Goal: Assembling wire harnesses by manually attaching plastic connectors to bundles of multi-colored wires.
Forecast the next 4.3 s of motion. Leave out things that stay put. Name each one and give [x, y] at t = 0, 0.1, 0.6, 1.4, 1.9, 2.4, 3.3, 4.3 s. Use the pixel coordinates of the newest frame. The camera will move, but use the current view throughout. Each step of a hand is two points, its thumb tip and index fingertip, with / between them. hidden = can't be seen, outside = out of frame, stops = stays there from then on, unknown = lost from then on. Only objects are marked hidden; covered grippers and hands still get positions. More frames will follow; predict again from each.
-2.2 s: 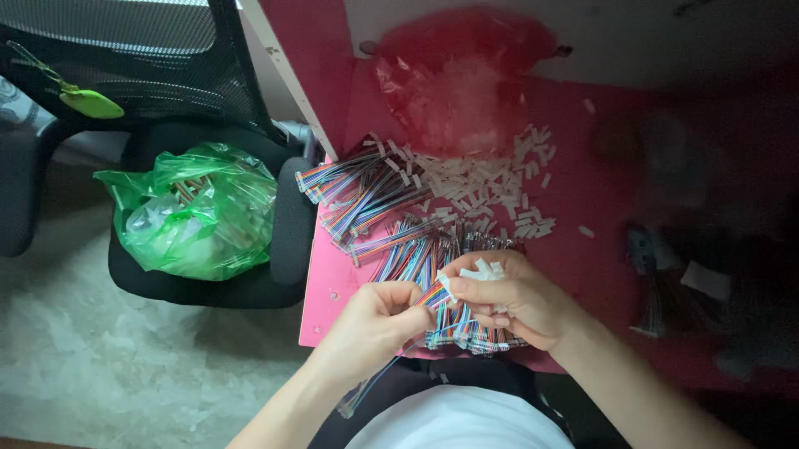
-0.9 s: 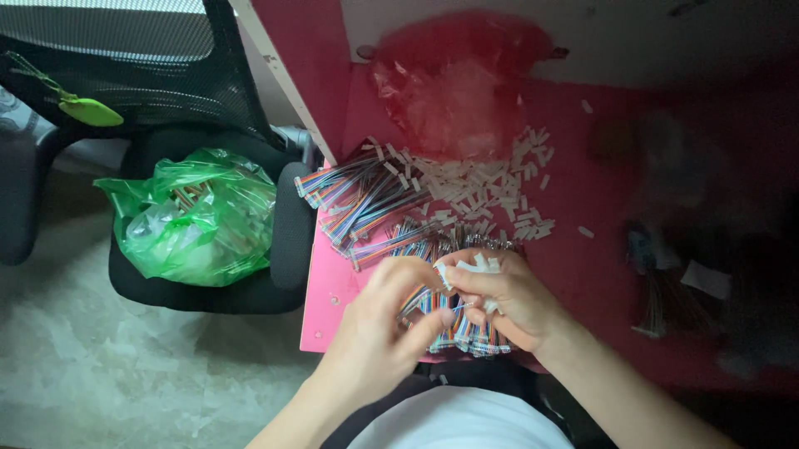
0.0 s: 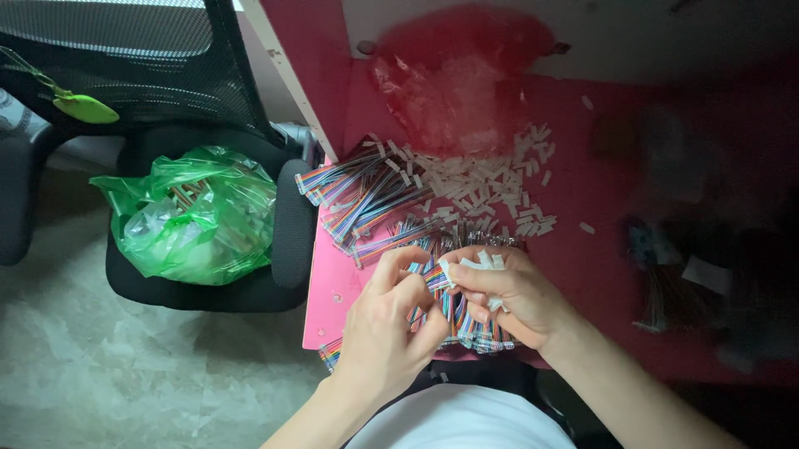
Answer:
handful of white plastic connectors: [484, 266] [484, 266] [481, 269] [513, 290] [498, 349] [524, 330] [513, 324] [493, 299]
multi-colored ribbon wire bundle: hidden hidden hidden [402, 284] [432, 288] [458, 258] [427, 324] [427, 347]
left hand: [438, 313]/[425, 312] [438, 312]/[420, 311] [437, 301]/[429, 295] [388, 300]/[377, 301] [453, 332]/[445, 330] [470, 299]/[470, 303] [422, 266]/[437, 262] [441, 301]/[455, 309]
right hand: [458, 270]/[445, 266] [457, 271]/[444, 267] [453, 271]/[442, 269] [492, 262]/[476, 258] [462, 322]/[462, 339] [485, 318]/[495, 339] [481, 324]/[472, 336] [446, 282]/[428, 291]

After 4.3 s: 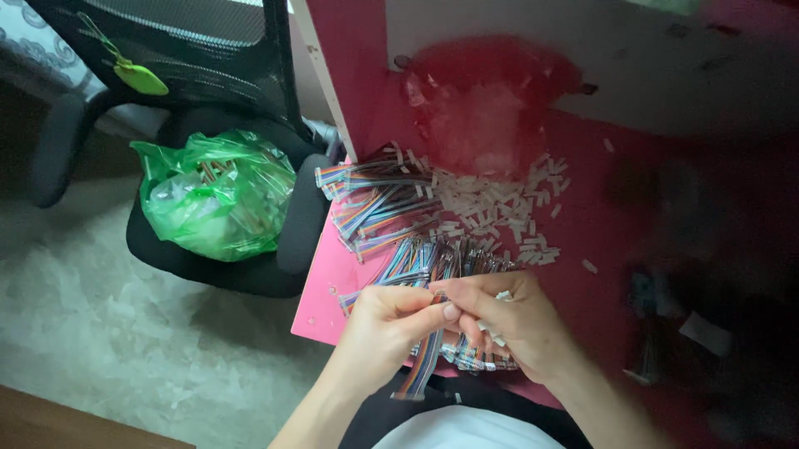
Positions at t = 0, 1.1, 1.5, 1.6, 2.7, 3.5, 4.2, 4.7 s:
handful of white plastic connectors: [498, 314] [489, 308] [487, 307] [489, 308] [510, 304] stops
multi-colored ribbon wire bundle: [427, 349] [418, 368] [416, 359] [416, 359] [393, 363] stops
left hand: [448, 306]/[461, 317] [449, 332]/[464, 338] [441, 322]/[455, 331] [441, 320]/[455, 328] [448, 335]/[448, 354] stops
right hand: [455, 290]/[436, 295] [461, 308]/[460, 320] [462, 315]/[450, 316] [460, 316]/[450, 317] [484, 324]/[462, 323] [484, 323]/[464, 324] [482, 322]/[460, 324] [474, 325]/[466, 322]

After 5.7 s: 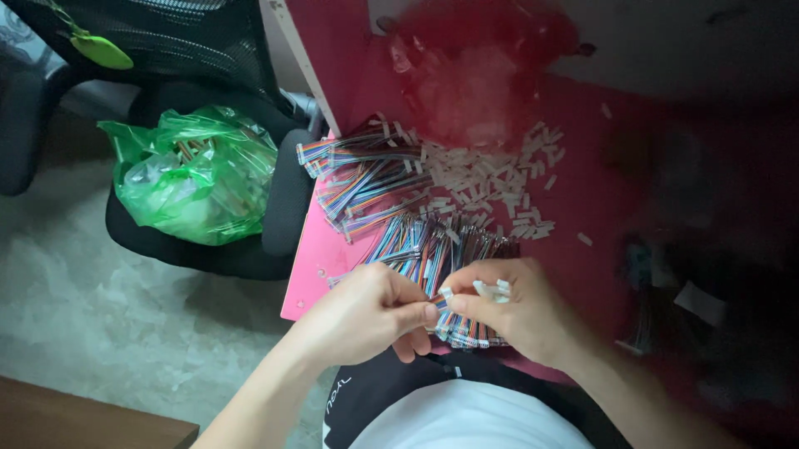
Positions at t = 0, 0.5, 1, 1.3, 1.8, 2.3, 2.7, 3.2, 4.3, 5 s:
handful of white plastic connectors: [493, 291] [494, 289] [497, 282] [496, 279] [513, 267] [501, 303] [473, 304] [465, 316] [497, 271] [492, 278]
multi-colored ribbon wire bundle: [431, 302] [436, 300] [434, 293] [435, 286] [408, 218] hidden hidden hidden hidden hidden
multi-colored ribbon wire bundle: [381, 259] [381, 259] [381, 259] [381, 259] [381, 259] [396, 263] [435, 256] [382, 251] [396, 370] [383, 360]
left hand: [436, 311]/[431, 336] [444, 307]/[435, 329] [444, 301]/[435, 329] [440, 300]/[418, 310] [416, 231]/[412, 231] [357, 291]/[350, 277] [416, 322]/[423, 284] [429, 305]/[445, 298] [445, 305]/[459, 310] [434, 289]/[452, 299]
right hand: [455, 305]/[448, 300] [454, 306]/[447, 301] [459, 293]/[446, 292] [458, 285]/[448, 284] [474, 264]/[471, 262] [473, 269]/[456, 268] [432, 302]/[429, 318] [428, 328]/[422, 334] [450, 266]/[451, 292] [447, 261]/[431, 277]

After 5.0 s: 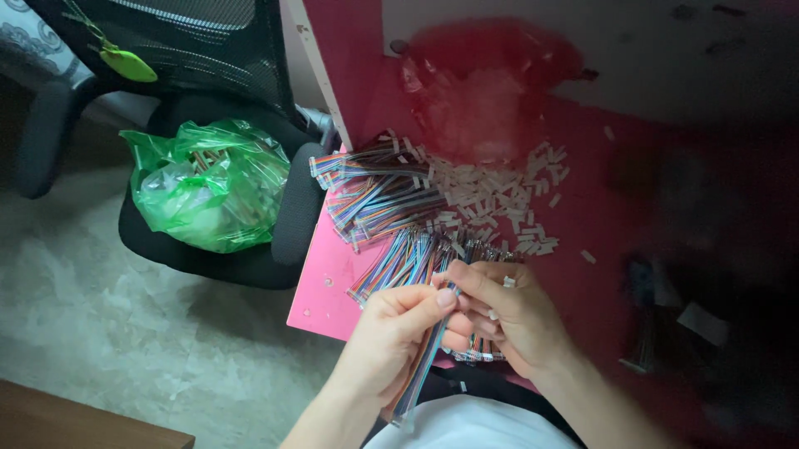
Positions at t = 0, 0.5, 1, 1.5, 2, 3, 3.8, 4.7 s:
handful of white plastic connectors: [504, 289] [503, 290] [505, 322] [517, 330] [521, 337] [499, 311] [502, 297] [521, 295]
multi-colored ribbon wire bundle: [424, 354] [413, 355] [408, 358] [394, 368] [396, 364] [408, 360] [460, 302] [415, 200]
left hand: [447, 298]/[465, 309] [442, 296]/[457, 308] [439, 309]/[454, 319] [446, 336]/[452, 353] [450, 338]/[452, 356] [452, 334]/[445, 354] [450, 315]/[443, 338] [407, 208]/[414, 176]
right hand: [460, 271]/[445, 287] [456, 276]/[439, 292] [471, 292]/[446, 278] [480, 322]/[458, 323] [482, 323]/[458, 321] [462, 328]/[454, 324] [471, 304]/[463, 306] [514, 247]/[484, 269]

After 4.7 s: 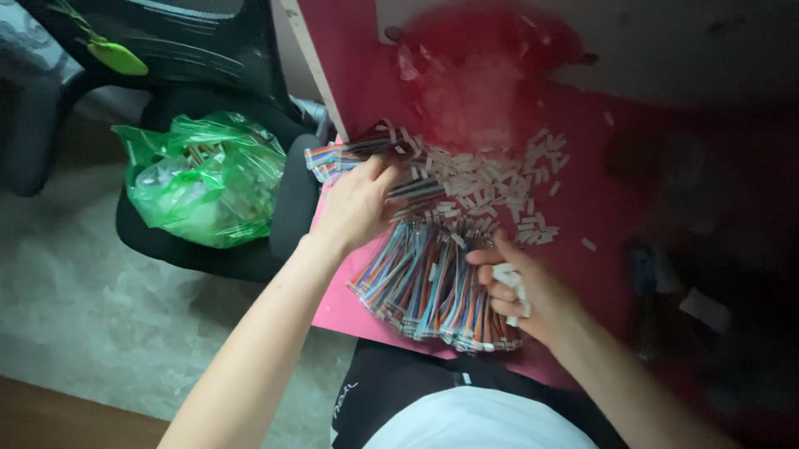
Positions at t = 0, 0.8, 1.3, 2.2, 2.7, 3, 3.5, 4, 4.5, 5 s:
handful of white plastic connectors: [512, 287] [483, 359] [472, 321] [482, 336] [506, 322] [499, 320] [480, 298] [472, 287] [467, 307] [478, 334]
multi-colored ribbon wire bundle: hidden [432, 267] [422, 252] [413, 305] [422, 351] [417, 357] [397, 342] [410, 345] [390, 337] [440, 319]
left hand: [396, 203]/[402, 170] [416, 317]/[428, 315] [435, 311]/[444, 320] [409, 243]/[422, 245] [450, 300]/[462, 307] [448, 304]/[458, 316] [426, 291]/[439, 297] [436, 305]/[454, 306] [416, 297]/[432, 301] [432, 318]/[446, 320]
right hand: [504, 239]/[475, 263] [436, 327]/[446, 345] [440, 342]/[453, 350] [445, 361]/[441, 365] [467, 263]/[461, 296] [457, 274]/[441, 294] [483, 264]/[442, 262] [462, 255]/[439, 251] [456, 281]/[424, 282] [447, 297]/[436, 317]

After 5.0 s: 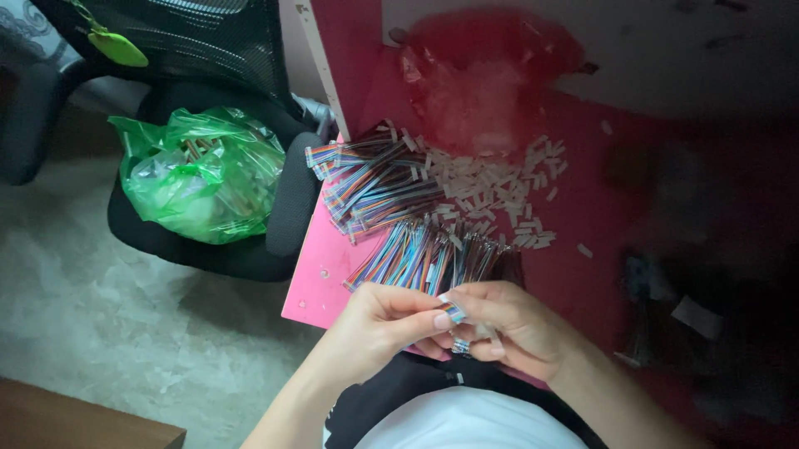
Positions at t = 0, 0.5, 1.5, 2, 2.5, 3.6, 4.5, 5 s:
handful of white plastic connectors: [487, 334] [493, 330] [496, 310] [480, 309] [483, 306] [495, 311] [504, 304] [497, 319]
multi-colored ribbon wire bundle: [449, 318] [453, 319] [378, 355] [380, 361] [433, 312] [443, 295] hidden hidden
left hand: [443, 317]/[456, 319] [448, 316]/[457, 323] [436, 324]/[437, 338] [436, 321]/[434, 337] [438, 318]/[427, 342] [450, 295]/[444, 309] unknown
right hand: [457, 296]/[445, 315] [462, 309]/[448, 317] [464, 312]/[454, 314] [447, 310]/[442, 312] [446, 319]/[440, 317] [464, 297]/[454, 298] [493, 266]/[475, 281] [481, 282]/[463, 292]

